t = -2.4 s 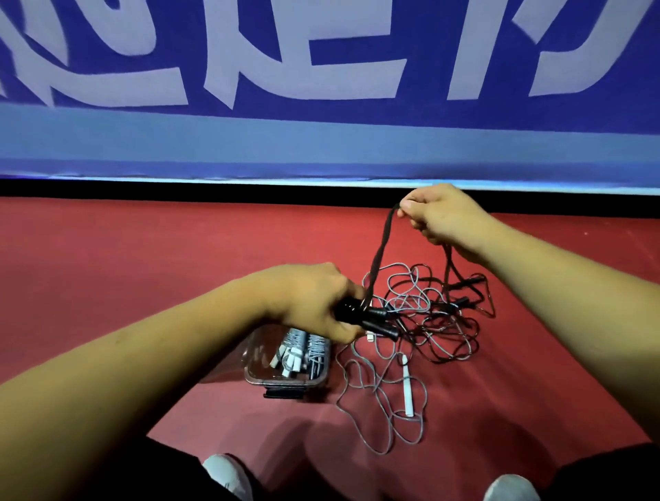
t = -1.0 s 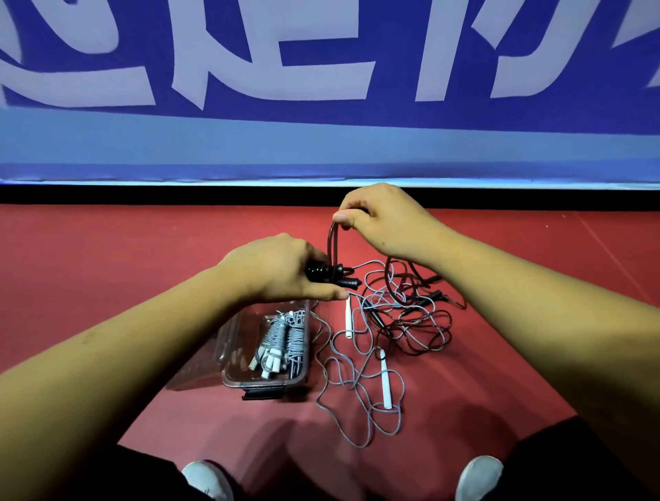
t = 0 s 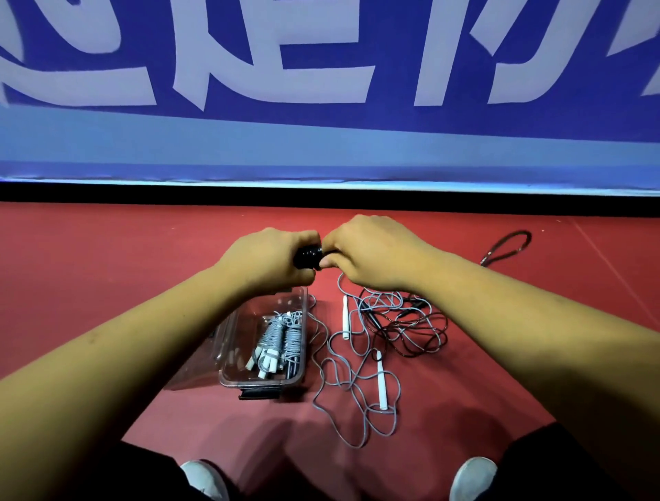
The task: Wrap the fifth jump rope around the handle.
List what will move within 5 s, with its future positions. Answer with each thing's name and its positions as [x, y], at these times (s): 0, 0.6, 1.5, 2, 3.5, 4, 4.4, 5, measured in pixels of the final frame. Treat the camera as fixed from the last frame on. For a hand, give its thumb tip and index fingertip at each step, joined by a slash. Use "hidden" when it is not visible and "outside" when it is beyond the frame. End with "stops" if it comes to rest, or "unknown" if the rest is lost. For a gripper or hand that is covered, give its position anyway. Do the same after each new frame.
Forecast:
black jump rope: [308, 258] [311, 234] [312, 275] [290, 230] [289, 216] [286, 228] [290, 271] [306, 261]
left hand: [311, 270]/[319, 252] [349, 245]/[343, 237] [314, 295]/[311, 282] [326, 196]/[317, 227] [316, 230]/[305, 225] [310, 242]/[300, 243] [303, 291]/[282, 285] [307, 280]/[298, 275]
right hand: [318, 257]/[324, 258] [340, 229]/[333, 236] [320, 247]/[330, 247] [323, 215]/[323, 232] [323, 211]/[328, 230] [321, 241]/[326, 242] [300, 277]/[315, 283] [321, 220]/[340, 243]

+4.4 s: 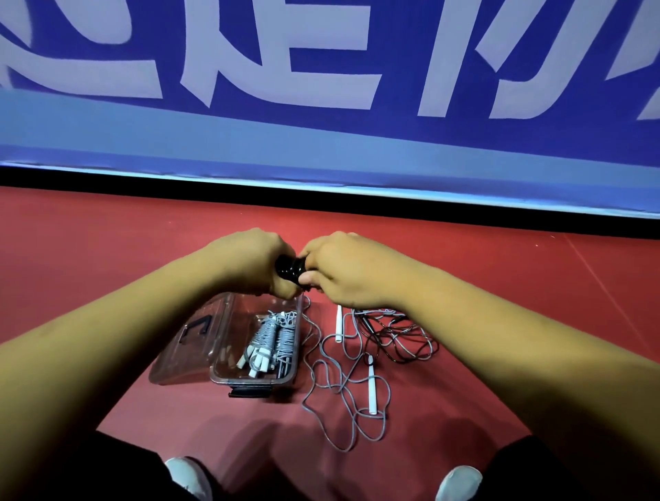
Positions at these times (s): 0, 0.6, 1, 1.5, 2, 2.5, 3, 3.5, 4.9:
black jump rope: [290, 269] [307, 259] [304, 224] [295, 222] [296, 240] [299, 245] [307, 252] [305, 253] [340, 251]
left hand: [302, 289]/[281, 282] [306, 278]/[298, 273] [336, 240]/[327, 215] [304, 163]/[318, 189] [317, 185]/[335, 202] [333, 210]/[339, 206] [341, 213]/[350, 212] [345, 211]/[354, 218] [359, 203]/[375, 209]
right hand: [300, 275]/[313, 282] [324, 220]/[342, 243] [337, 219]/[355, 230] [354, 171]/[352, 177] [351, 176]/[344, 178] [349, 188]/[337, 186] [341, 190]/[340, 197] [339, 193]/[341, 204] [358, 159]/[368, 185]

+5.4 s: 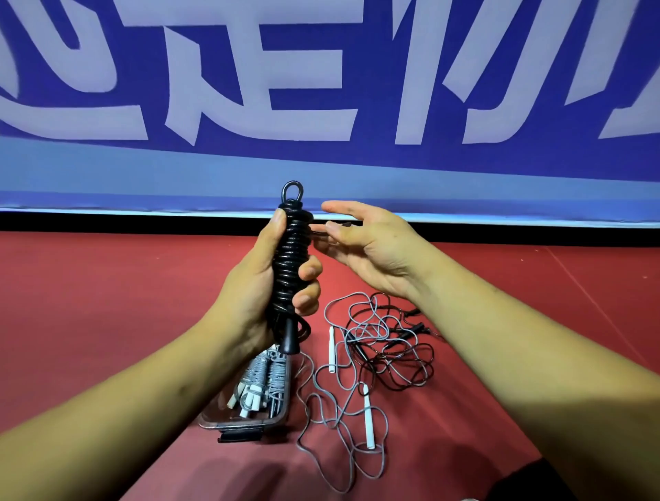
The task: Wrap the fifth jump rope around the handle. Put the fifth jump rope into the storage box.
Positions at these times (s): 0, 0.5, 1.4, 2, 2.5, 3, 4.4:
black jump rope: [290, 267] [298, 264] [289, 267] [299, 255] [291, 281] [284, 294] [255, 376]
right hand: [323, 231]/[318, 210] [336, 197]/[328, 201] [319, 223]/[319, 220] [325, 238]/[323, 216] [318, 231]/[324, 227] [315, 234]/[322, 251] [351, 382]/[357, 386]

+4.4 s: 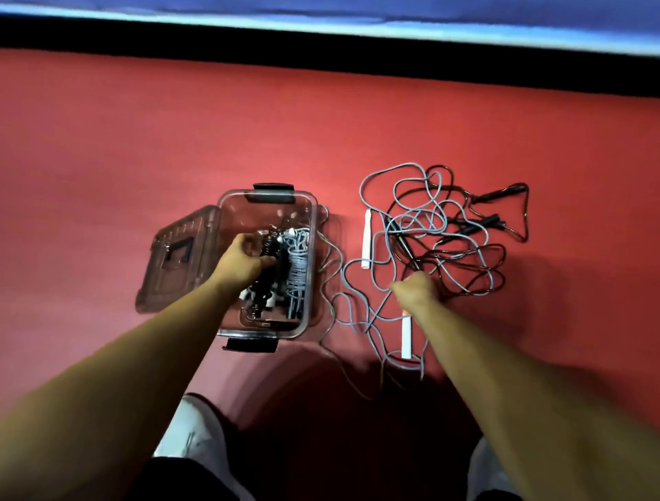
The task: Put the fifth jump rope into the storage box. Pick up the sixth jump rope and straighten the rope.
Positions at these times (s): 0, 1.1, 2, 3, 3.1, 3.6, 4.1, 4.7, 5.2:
black jump rope: [267, 272] [278, 288] stops
gray jump rope with white handles: [371, 315] [408, 279] [517, 332] [466, 203] [439, 139] [406, 117] [412, 171] [354, 104] [385, 106]
left hand: [275, 260]/[260, 242] [414, 240]/[414, 243] [353, 42]/[320, 167] [405, 114]/[384, 163] [336, 42]/[313, 67] [251, 95]/[257, 90] [395, 179]/[442, 117] [183, 28]/[171, 16] [353, 22]/[312, 53]
right hand: [390, 288]/[397, 292] [453, 175]/[469, 180] [563, 129]/[529, 89] [489, 117]/[473, 200] [507, 208]/[504, 251] [504, 202]/[478, 246] [446, 204]/[428, 247] [443, 194]/[436, 218] [413, 59]/[399, 96]

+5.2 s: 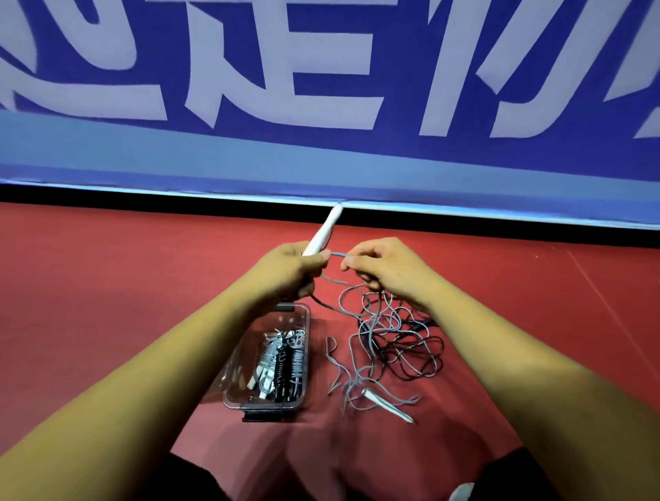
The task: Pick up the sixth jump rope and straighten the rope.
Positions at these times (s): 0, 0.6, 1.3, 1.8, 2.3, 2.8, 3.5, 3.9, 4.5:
gray jump rope with white handles: [340, 274] [343, 265] [320, 264] [341, 292] [351, 293] [321, 259] [332, 266] [319, 265] [342, 300]
left hand: [330, 255]/[320, 265] [307, 252]/[317, 235] [270, 236]/[271, 232] [326, 268]/[335, 259] [342, 273]/[340, 277] [272, 221]/[269, 221] [312, 240]/[307, 239] [271, 246]/[268, 246] [332, 268]/[329, 267]
right hand: [347, 262]/[344, 271] [348, 270]/[346, 285] [366, 301]/[371, 317] [340, 268]/[344, 290] [363, 266]/[349, 281] [381, 298]/[384, 308] [363, 277]/[370, 289] [368, 284]/[367, 295] [357, 277]/[358, 279]

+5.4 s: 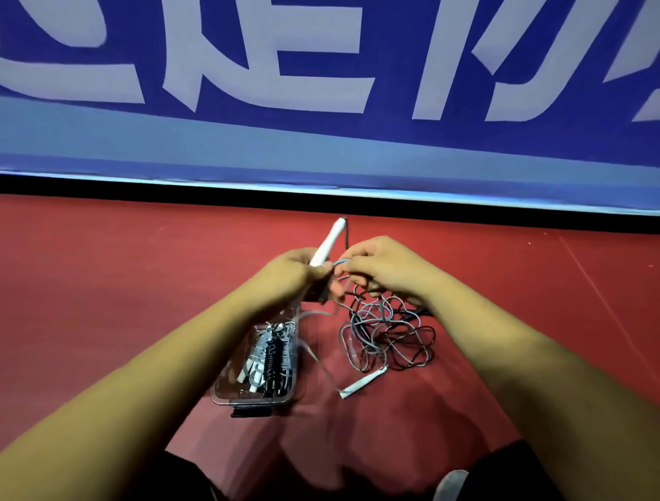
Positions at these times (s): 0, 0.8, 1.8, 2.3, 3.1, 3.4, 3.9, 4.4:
gray jump rope with white handles: [330, 289] [334, 292] [306, 275] [299, 263] [297, 266] [324, 288] [296, 261] [305, 268]
left hand: [333, 267]/[335, 269] [330, 262]/[334, 264] [284, 219]/[282, 219] [251, 229]/[247, 228] [269, 243]/[267, 239] [329, 267]/[328, 266] [266, 221]/[267, 222] [290, 246]/[284, 248]
right hand: [341, 270]/[337, 278] [349, 266]/[342, 279] [374, 276]/[370, 288] [370, 275]/[368, 283] [364, 274]/[363, 282] [342, 271]/[339, 276] [386, 283]/[362, 281] [374, 254]/[366, 251]

